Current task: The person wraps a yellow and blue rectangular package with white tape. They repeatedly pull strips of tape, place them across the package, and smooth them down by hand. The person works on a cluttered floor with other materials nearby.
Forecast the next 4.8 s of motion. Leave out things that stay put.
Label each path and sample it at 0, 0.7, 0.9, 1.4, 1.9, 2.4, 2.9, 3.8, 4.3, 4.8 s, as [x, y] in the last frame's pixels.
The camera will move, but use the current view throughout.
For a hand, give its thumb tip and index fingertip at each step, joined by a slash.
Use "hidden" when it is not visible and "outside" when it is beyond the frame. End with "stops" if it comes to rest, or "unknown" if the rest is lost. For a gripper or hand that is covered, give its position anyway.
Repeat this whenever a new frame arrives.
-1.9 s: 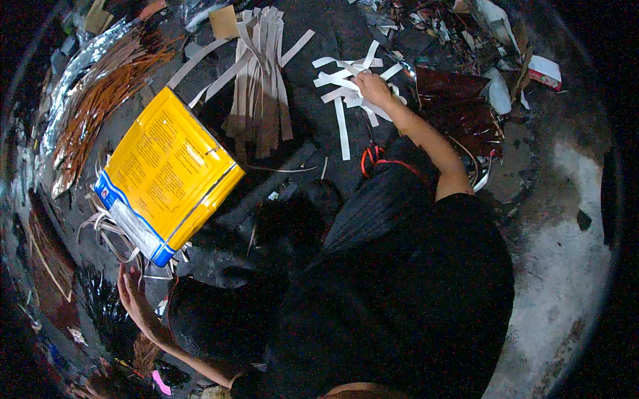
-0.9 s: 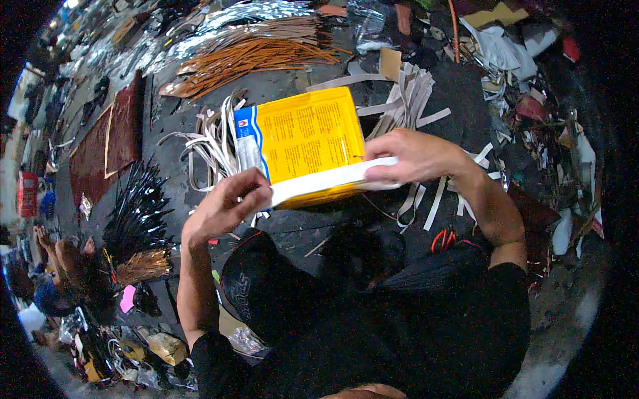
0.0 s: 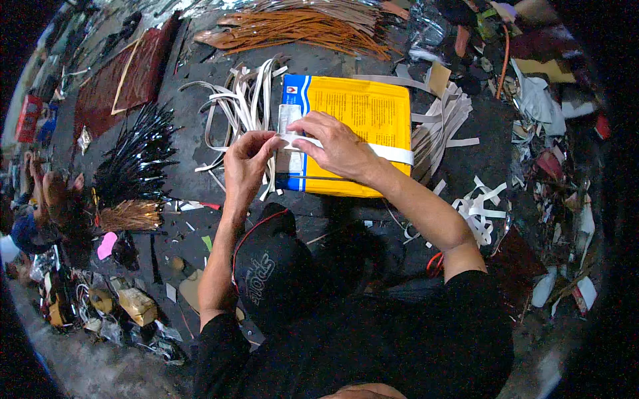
white tape strip: [371, 151] [363, 153] [361, 153] [362, 152] [360, 151] [355, 150] [316, 147] [283, 144] [274, 141] [267, 145]
left hand: [276, 139]/[275, 140] [277, 134]/[277, 141] [271, 138]/[276, 141] [272, 140]/[277, 144] [268, 142]/[272, 146] [252, 138]/[270, 142] [263, 143]/[267, 151] [261, 144]/[266, 149] [268, 137]/[279, 144] [259, 146]/[265, 151]
right hand: [301, 141]/[298, 130] [297, 148]/[290, 140] stops

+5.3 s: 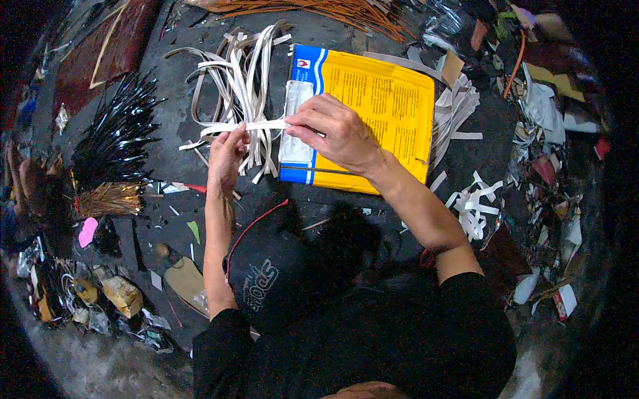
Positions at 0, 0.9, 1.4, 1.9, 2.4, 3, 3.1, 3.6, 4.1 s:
white tape strip: [436, 183] [436, 183] [436, 183] [436, 183] [436, 183] [436, 183] [436, 183] [429, 201] [462, 220]
left hand: [243, 125]/[246, 132] [221, 113]/[247, 115] [286, 122]/[282, 125] [292, 121]/[280, 122] [241, 111]/[245, 105] [227, 113]/[225, 99] [230, 126]/[231, 112] [258, 109]/[258, 98] [375, 161]/[376, 134]
right hand: [300, 132]/[299, 123] [300, 130]/[300, 124] [301, 131]/[307, 127] [310, 147]/[310, 137] [303, 150]/[303, 122] [477, 177]/[478, 178] [456, 199]/[458, 203] [419, 205]/[419, 197] [440, 208]/[441, 199]

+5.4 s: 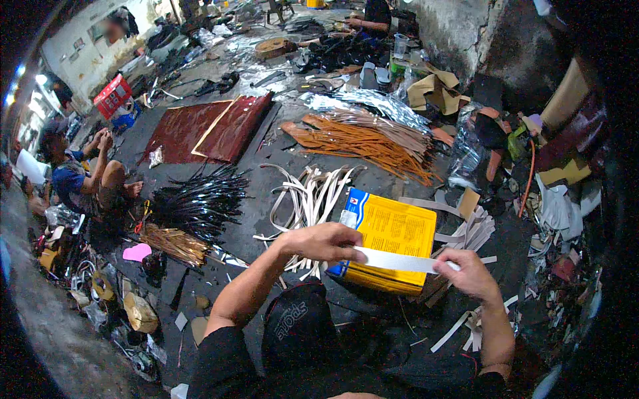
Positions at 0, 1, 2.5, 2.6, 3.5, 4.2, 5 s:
white tape strip: [397, 261] [392, 245] [379, 241] [379, 241] [352, 233] [332, 229] [330, 225]
left hand: [363, 261]/[352, 258] [334, 231]/[331, 231] [327, 230]/[329, 235] [326, 230]/[328, 235] [330, 231]/[332, 237] [307, 231]/[308, 235] [325, 230]/[327, 239]
right hand: [436, 269]/[439, 269] [347, 233]/[346, 226] [343, 241]/[343, 232] [343, 241]/[343, 232] [343, 240]/[342, 232] [343, 243]/[345, 236] [347, 242]/[347, 236]

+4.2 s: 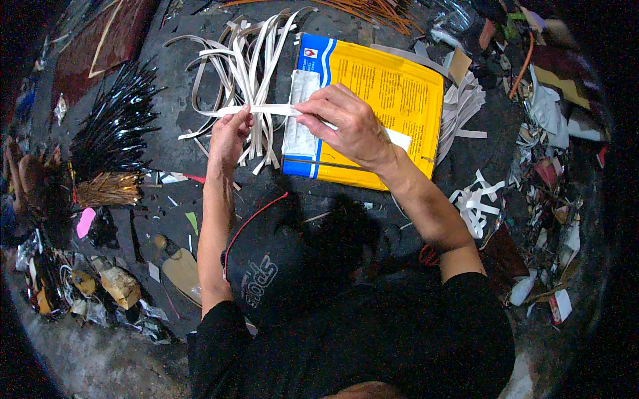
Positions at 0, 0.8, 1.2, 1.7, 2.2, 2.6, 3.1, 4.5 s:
white tape strip: [284, 110] [277, 110] [266, 109] [258, 108] [251, 111] [248, 109] [250, 103] [261, 115]
left hand: [245, 108]/[248, 113] [271, 104]/[276, 116] [259, 104]/[265, 115] [252, 106]/[255, 115] [236, 109]/[241, 116] [215, 99]/[247, 101] [291, 107]/[285, 109] [259, 119]/[262, 96]
right hand: [304, 123]/[306, 111] [311, 120]/[310, 111] [302, 118]/[301, 111] [308, 116]/[308, 109] [308, 116]/[307, 110] [305, 120]/[301, 111] [313, 134]/[307, 121] [301, 146]/[307, 129]

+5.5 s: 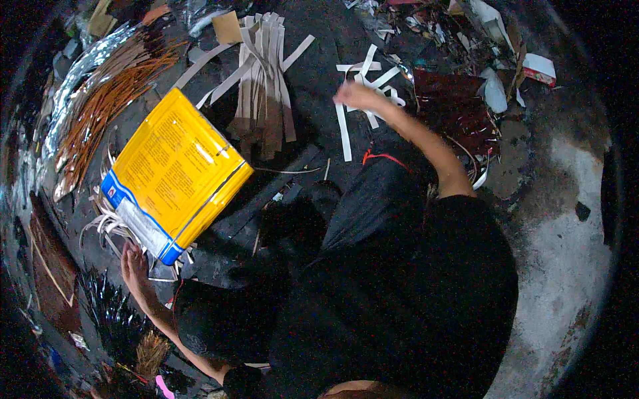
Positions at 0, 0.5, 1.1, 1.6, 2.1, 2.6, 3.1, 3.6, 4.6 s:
white tape strip: [343, 133] [348, 141] [206, 258] [169, 189] [178, 175] [174, 180] [172, 185] [170, 186] [172, 190]
left hand: [129, 254]/[127, 244] [127, 254]/[126, 245] [234, 291]/[176, 181] [137, 248]/[142, 250] [133, 235]/[136, 235] [129, 231]/[136, 229] [133, 236]/[137, 231] [133, 233]/[139, 230] [134, 233]/[143, 232]
right hand: [334, 102]/[340, 99] [343, 133]/[346, 126] [240, 203]/[224, 207] [256, 86]/[261, 89] [139, 224]/[131, 219] [147, 219]/[136, 224] [143, 233]/[136, 226] stops

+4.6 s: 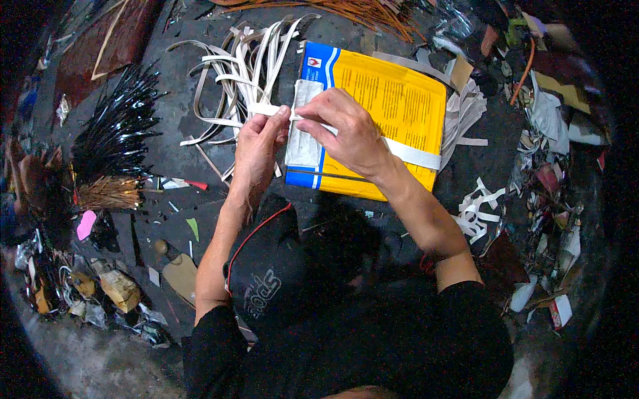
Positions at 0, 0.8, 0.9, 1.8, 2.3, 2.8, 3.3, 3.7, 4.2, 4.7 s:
white tape strip: [385, 146] [335, 130] [330, 129] [281, 115] [277, 115] [264, 116] [253, 115] [249, 110] stops
left hand: [281, 111]/[286, 120] [260, 111]/[263, 116] [251, 112]/[254, 118] [238, 108]/[249, 113] [269, 112]/[274, 121] [255, 112]/[259, 123] [237, 113]/[243, 119] [220, 107]/[239, 110] [295, 112]/[292, 119] [289, 114]/[285, 115]
right hand: [304, 126]/[305, 113] [307, 127]/[305, 116] [304, 128]/[302, 117] [303, 127]/[302, 117] [307, 127]/[310, 120] [310, 126]/[312, 120] [301, 125]/[306, 118] [304, 125]/[304, 117] [320, 137]/[317, 127] [304, 140]/[304, 114]

